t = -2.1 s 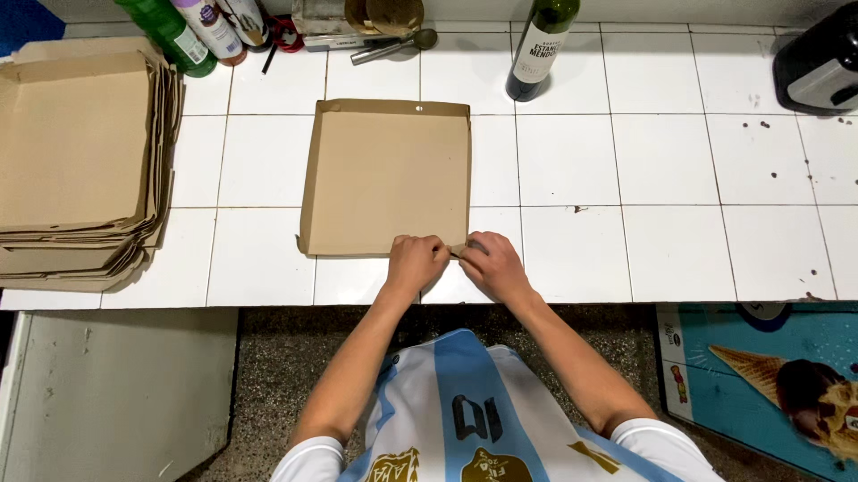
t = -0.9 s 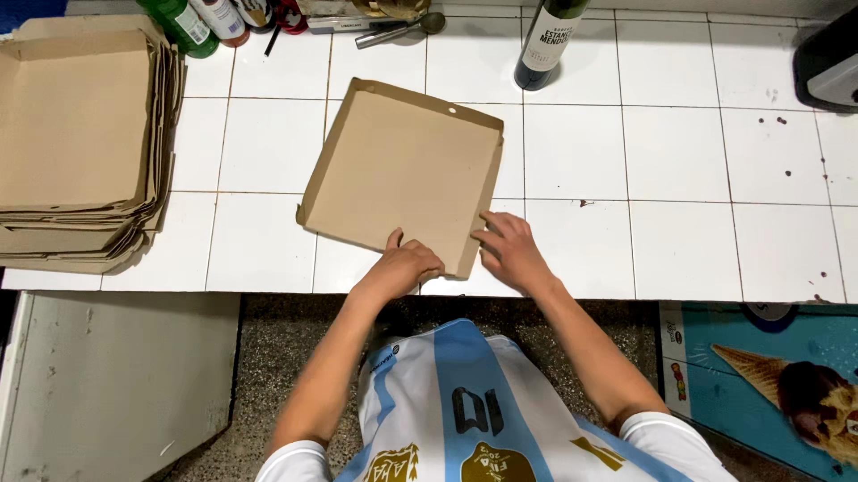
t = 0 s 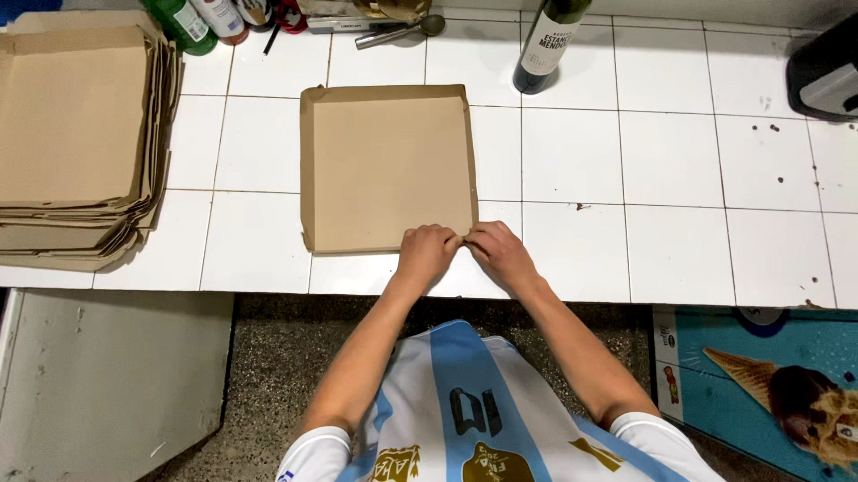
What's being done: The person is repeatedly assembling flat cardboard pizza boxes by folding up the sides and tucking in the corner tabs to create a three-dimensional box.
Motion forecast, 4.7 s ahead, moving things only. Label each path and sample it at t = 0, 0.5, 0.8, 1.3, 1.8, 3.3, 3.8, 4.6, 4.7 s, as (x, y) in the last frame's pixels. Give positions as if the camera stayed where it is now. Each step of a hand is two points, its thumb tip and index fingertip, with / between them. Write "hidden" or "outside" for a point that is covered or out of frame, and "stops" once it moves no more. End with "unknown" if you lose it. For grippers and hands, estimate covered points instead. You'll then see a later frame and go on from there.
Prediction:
left hand: (459, 237)/(455, 244) (460, 236)/(451, 244) (453, 234)/(446, 249) (444, 252)/(439, 260) (405, 280)/(388, 276) (464, 224)/(457, 241) (411, 227)/(392, 211) (308, 225)/(310, 224) (295, 230)/(304, 228)
right hand: (469, 246)/(468, 240) (468, 244)/(472, 242) (466, 250)/(469, 246) (479, 260)/(471, 255) (477, 225)/(474, 219) (486, 243)/(482, 238) (492, 232)/(492, 218) (487, 216)/(479, 200) (486, 209)/(484, 193)

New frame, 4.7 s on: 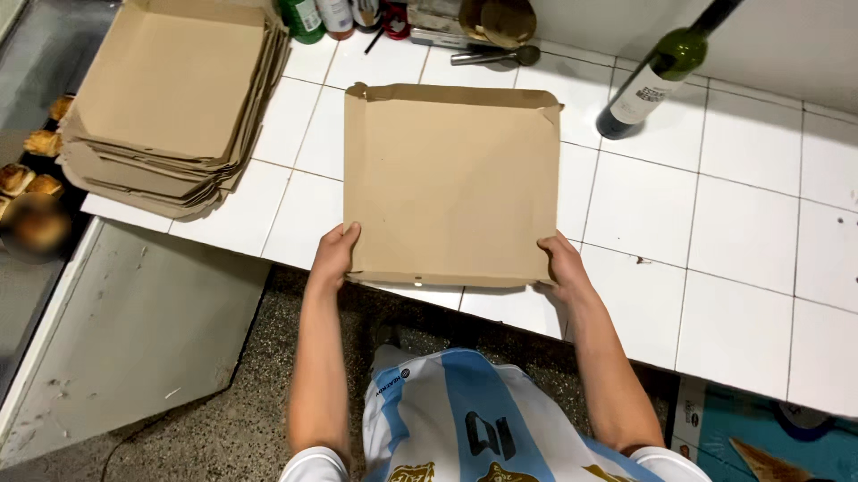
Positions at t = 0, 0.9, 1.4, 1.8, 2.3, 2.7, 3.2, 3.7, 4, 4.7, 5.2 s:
brown cardboard pizza box: (452, 186) (243, 198) (151, 114) (162, 79) (173, 81) (173, 82) (175, 85) (185, 85) (181, 84) (198, 107) (333, 224)
left hand: (357, 222)/(363, 222) (148, 261)/(146, 252) (90, 164)/(87, 150) (81, 97)/(82, 90) (137, 107)/(145, 83) (144, 110)/(151, 84) (146, 112)/(149, 83) (123, 95)/(108, 73) (110, 85)/(109, 79) (105, 85)/(110, 79) (245, 189)/(258, 169)
right hand: (542, 242)/(542, 227) (323, 255)/(344, 238) (205, 179)/(229, 126) (205, 123)/(234, 111) (182, 146)/(212, 123) (172, 144)/(196, 121) (164, 136)/(202, 111) (244, 136)/(261, 110) (253, 127)/(265, 114) (273, 174)/(292, 162) (388, 323)/(413, 301)

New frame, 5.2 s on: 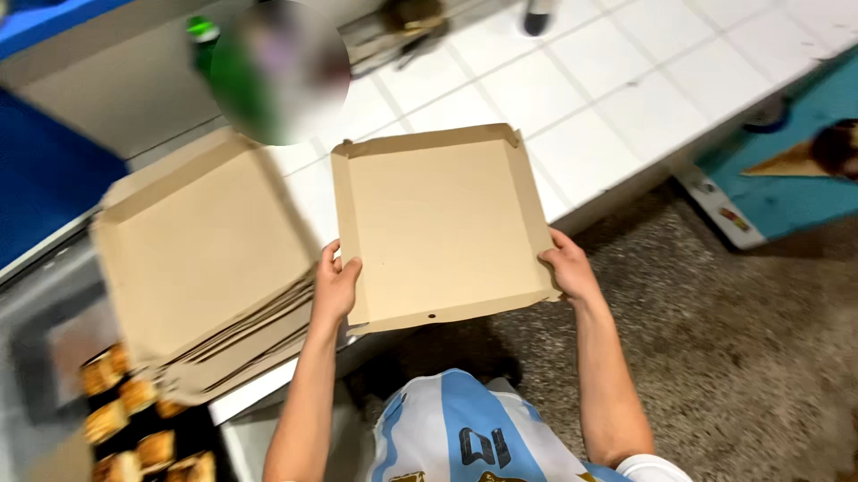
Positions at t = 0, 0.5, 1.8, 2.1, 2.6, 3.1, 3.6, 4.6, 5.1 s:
brown cardboard pizza box: (442, 226) (539, 192) (544, 114) (544, 123) (542, 135) (543, 135) (547, 130) (525, 128) (520, 129)
left hand: (358, 260)/(347, 242) (459, 225)/(446, 206) (612, 165)/(595, 154) (629, 152)/(621, 159) (630, 150)/(626, 150) (636, 155)/(634, 152) (550, 211)/(560, 194) (571, 200)/(561, 209) (569, 198)/(565, 204)
right hand: (544, 254)/(541, 228) (644, 214)/(637, 195) (644, 148)/(635, 139) (642, 149)/(638, 146) (634, 157)/(628, 154) (636, 150)/(635, 146) (619, 166)/(611, 164) (584, 210)/(583, 208) (580, 208)/(580, 201)

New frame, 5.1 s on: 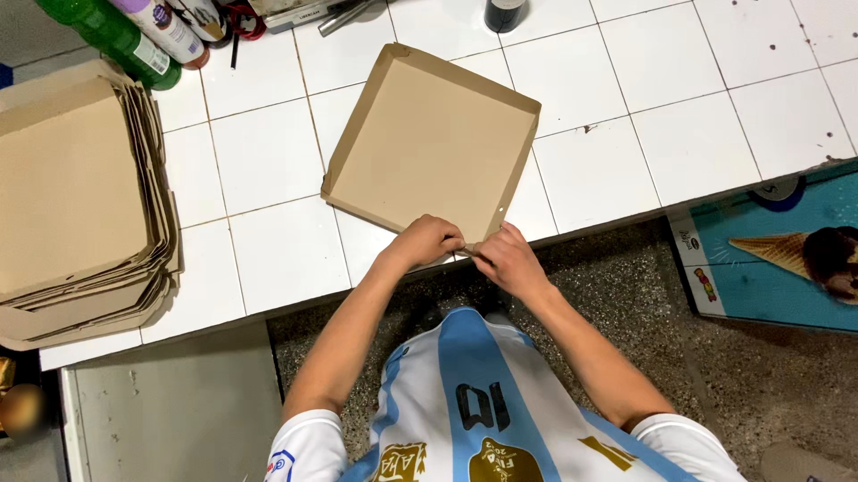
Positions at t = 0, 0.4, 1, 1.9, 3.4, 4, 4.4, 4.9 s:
brown cardboard pizza box: (433, 149) (431, 148) (435, 149) (444, 159) (410, 157) (402, 162) (414, 157) (429, 150)
left hand: (463, 244)/(461, 247) (466, 240)/(463, 244) (433, 243)/(436, 231) (399, 264)/(414, 252) (437, 258)/(437, 253) (435, 248)/(437, 241) (413, 264)/(422, 248) (402, 260)/(404, 250)
right hand: (473, 257)/(474, 251) (472, 261)/(470, 253) (482, 257)/(483, 243) (490, 239)/(483, 230) (444, 261)/(447, 255) (469, 241)/(460, 225) (483, 230)/(475, 224) (497, 214)/(489, 204)

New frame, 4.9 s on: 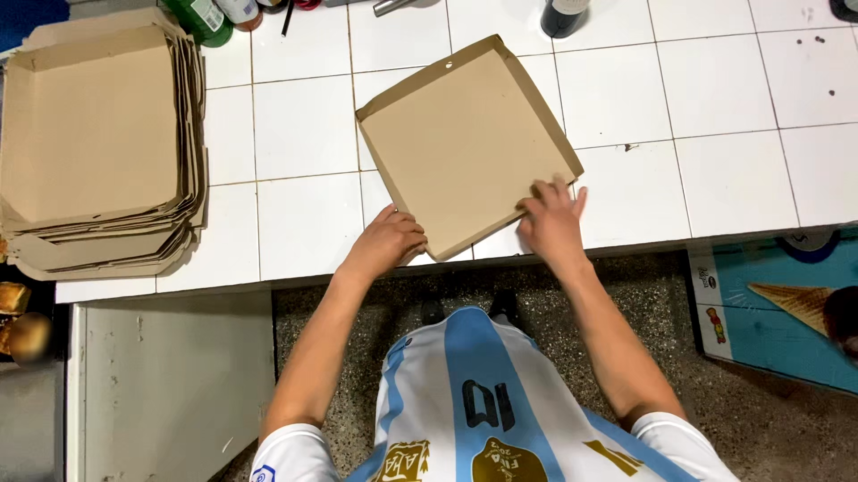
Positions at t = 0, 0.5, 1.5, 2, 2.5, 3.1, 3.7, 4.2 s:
brown cardboard pizza box: (468, 147) (463, 141) (443, 136) (443, 135) (435, 130) (456, 146) (459, 149) (524, 149)
left hand: (423, 253)/(426, 243) (442, 242)/(437, 245) (454, 228)/(447, 238) (456, 229)/(449, 239) (411, 221)/(419, 211) (451, 241)/(446, 231) (397, 224)/(384, 210) (446, 231)/(434, 210)
right hand: (526, 221)/(519, 210) (458, 255)/(460, 245) (466, 250)/(467, 244) (464, 243)/(466, 240) (494, 239)/(489, 227) (493, 236)/(489, 228) (542, 209)/(552, 201) (606, 214)/(609, 207)

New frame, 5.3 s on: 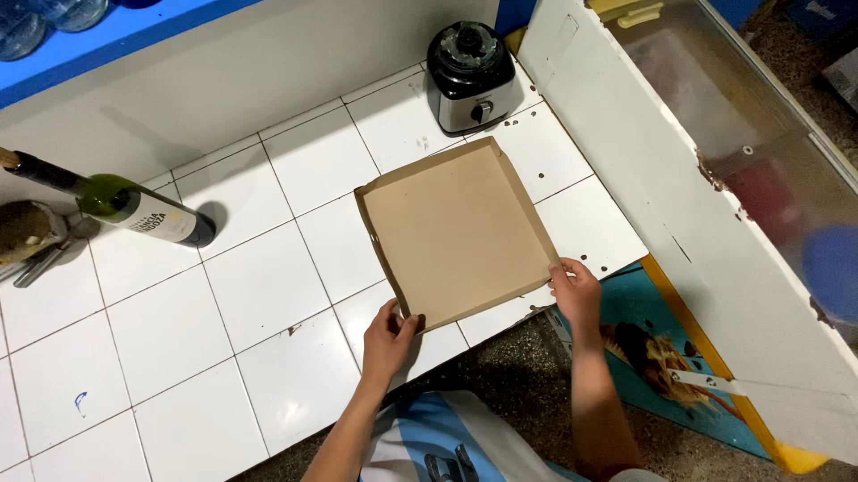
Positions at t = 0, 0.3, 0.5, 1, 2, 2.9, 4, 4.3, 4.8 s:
left hand: (416, 317)/(398, 302) (414, 315)/(395, 304) (408, 320)/(391, 311) (307, 453)/(313, 437) outside outside outside outside outside
right hand: (553, 268)/(558, 265) (554, 267)/(557, 263) (562, 271)/(565, 269) (408, 392)/(433, 404) outside outside outside outside outside

